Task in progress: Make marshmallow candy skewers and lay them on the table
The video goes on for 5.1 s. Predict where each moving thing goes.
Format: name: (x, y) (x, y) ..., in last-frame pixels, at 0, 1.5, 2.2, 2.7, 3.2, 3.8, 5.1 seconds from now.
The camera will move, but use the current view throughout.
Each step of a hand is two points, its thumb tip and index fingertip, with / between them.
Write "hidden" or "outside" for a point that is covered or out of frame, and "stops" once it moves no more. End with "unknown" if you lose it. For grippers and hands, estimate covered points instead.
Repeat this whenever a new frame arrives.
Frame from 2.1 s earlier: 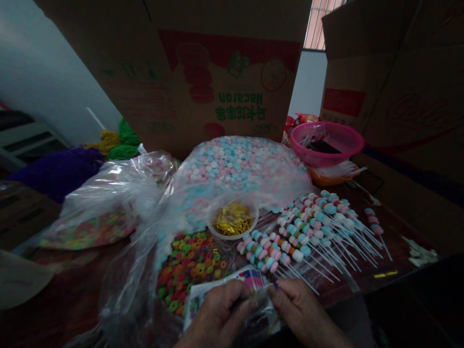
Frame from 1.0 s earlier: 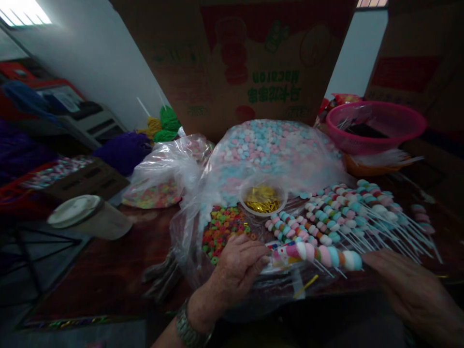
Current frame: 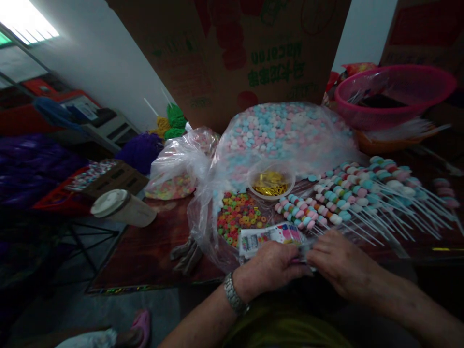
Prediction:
marshmallow candy skewer: (290, 261) (257, 300) (249, 238) (237, 248) (245, 252) (254, 267) (255, 218)
printed clear candy wrapper: (291, 261) (257, 300) (249, 238) (237, 248) (245, 252) (254, 267) (255, 218)
gold twist tie: hidden hidden hidden hidden (270, 208) (258, 237) hidden
left hand: (309, 276)/(299, 270) (286, 277)/(285, 295) (249, 236)/(253, 248) (240, 229)/(244, 237) (246, 223)/(252, 229) (261, 241)/(266, 250) unknown
right hand: (315, 258)/(316, 270) (287, 272)/(273, 262) (273, 192)/(276, 197) (271, 188)/(273, 185) (273, 209)/(274, 212) (257, 241)/(270, 247) (243, 249)/(253, 263)

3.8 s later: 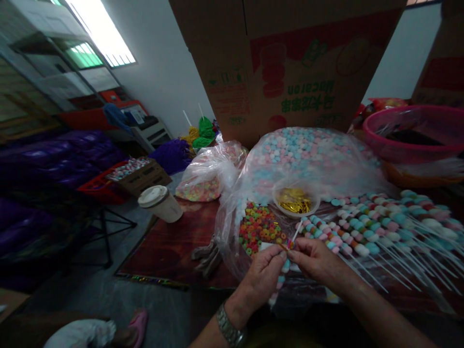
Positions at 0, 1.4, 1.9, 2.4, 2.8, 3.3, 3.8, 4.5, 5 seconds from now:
marshmallow candy skewer: (281, 277) (287, 229) (364, 264) hidden hidden hidden hidden hidden hidden
printed clear candy wrapper: (281, 277) (287, 229) (364, 266) hidden hidden hidden hidden hidden hidden
printed clear candy wrapper: hidden hidden hidden (301, 253) (294, 246) (292, 248) (334, 286) (317, 283) (312, 280)
right hand: (284, 252)/(296, 262) (276, 256)/(283, 271) (354, 277)/(347, 265) (418, 315)/(410, 308) (297, 256)/(296, 262) (296, 252)/(294, 258) (366, 292)/(352, 279) (330, 278)/(336, 304) (322, 279)/(324, 303)

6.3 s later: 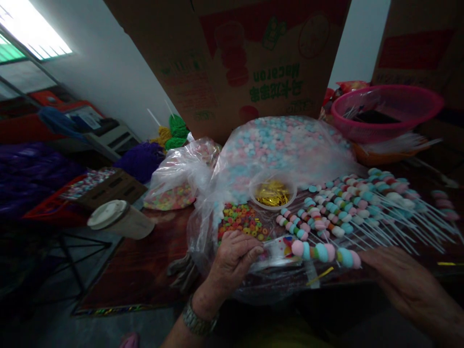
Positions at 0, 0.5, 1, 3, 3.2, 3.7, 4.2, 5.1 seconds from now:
marshmallow candy skewer: (326, 253) (329, 249) (333, 255) hidden (345, 265) (324, 271) (298, 276) (282, 284)
printed clear candy wrapper: (274, 251) (278, 251) (279, 253) (280, 258) (282, 256) (295, 271) (299, 276) (286, 284)
left hand: (261, 250)/(265, 253) (261, 251)/(263, 258) (261, 251)/(262, 262) (262, 255)/(257, 274) (263, 256)/(260, 273) (305, 304)/(296, 258) (326, 303)/(312, 284) (290, 278)/(288, 295)
right hand: (372, 266)/(355, 261) (378, 266)/(359, 258) (385, 274)/(366, 267) unknown

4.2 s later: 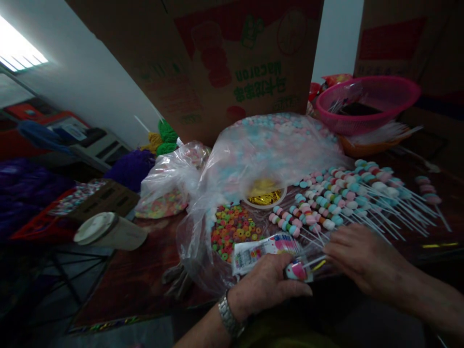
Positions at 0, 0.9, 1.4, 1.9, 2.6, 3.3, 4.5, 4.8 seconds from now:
marshmallow candy skewer: (289, 272) (274, 281) (277, 285) (246, 325) (228, 277) (228, 280) (240, 281) (239, 284)
printed clear candy wrapper: (291, 272) (276, 281) (278, 285) (246, 325) (228, 277) (228, 280) (240, 281) (239, 284)
gold twist tie: hidden hidden hidden hidden hidden hidden (242, 242) (251, 251)
left hand: (315, 296)/(303, 279) (281, 275)/(280, 292) (281, 290)/(284, 302) (290, 296)/(282, 302) (234, 249)/(237, 256) (232, 247)/(233, 249) (247, 248)/(255, 248) (240, 244)/(248, 257)
right hand: (325, 263)/(325, 272) (291, 264)/(286, 261) (280, 275)/(284, 292) (288, 289)/(279, 287) (255, 200)/(258, 197) (254, 199)/(256, 197) (250, 244)/(243, 213) (256, 249)/(250, 235)

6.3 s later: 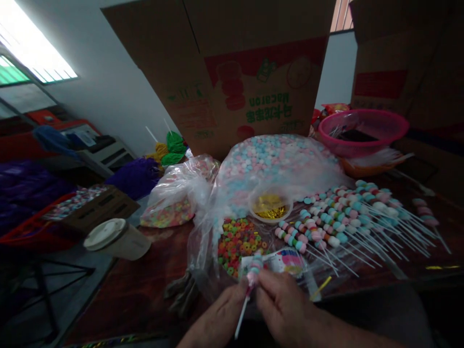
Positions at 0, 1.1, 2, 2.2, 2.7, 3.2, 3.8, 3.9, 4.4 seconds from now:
marshmallow candy skewer: hidden hidden hidden hidden hidden (310, 230) (324, 268) (325, 262) (303, 283)
printed clear candy wrapper: hidden (284, 262) (308, 275) (307, 287) (295, 292) (281, 262) (285, 266) (285, 265) (287, 288)
left hand: (241, 292)/(244, 290) (276, 261)/(274, 259) (316, 306)/(296, 248) (302, 292)/(307, 297) (298, 301)/(294, 297) (269, 266)/(273, 274) (275, 270)/(278, 273) (275, 271)/(278, 277) (306, 321)/(286, 285)

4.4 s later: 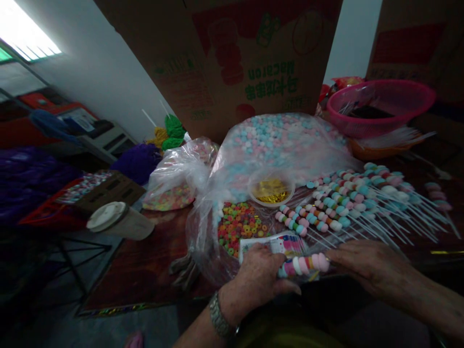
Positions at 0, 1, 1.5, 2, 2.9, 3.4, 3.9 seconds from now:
marshmallow candy skewer: (301, 265) (275, 255) (281, 268) (269, 263) (259, 291) (250, 267) (243, 248)
printed clear candy wrapper: (284, 269) (284, 254) (288, 268) (276, 262) (260, 291) (250, 267) (243, 248)
left hand: (302, 300)/(284, 267) (296, 293)/(287, 245) unknown
right hand: (340, 263)/(328, 267) (314, 255)/(319, 267) (318, 270)/(321, 283) (303, 258)/(303, 267) (282, 240)/(281, 250) (273, 277)/(279, 297) (265, 189)/(270, 189)

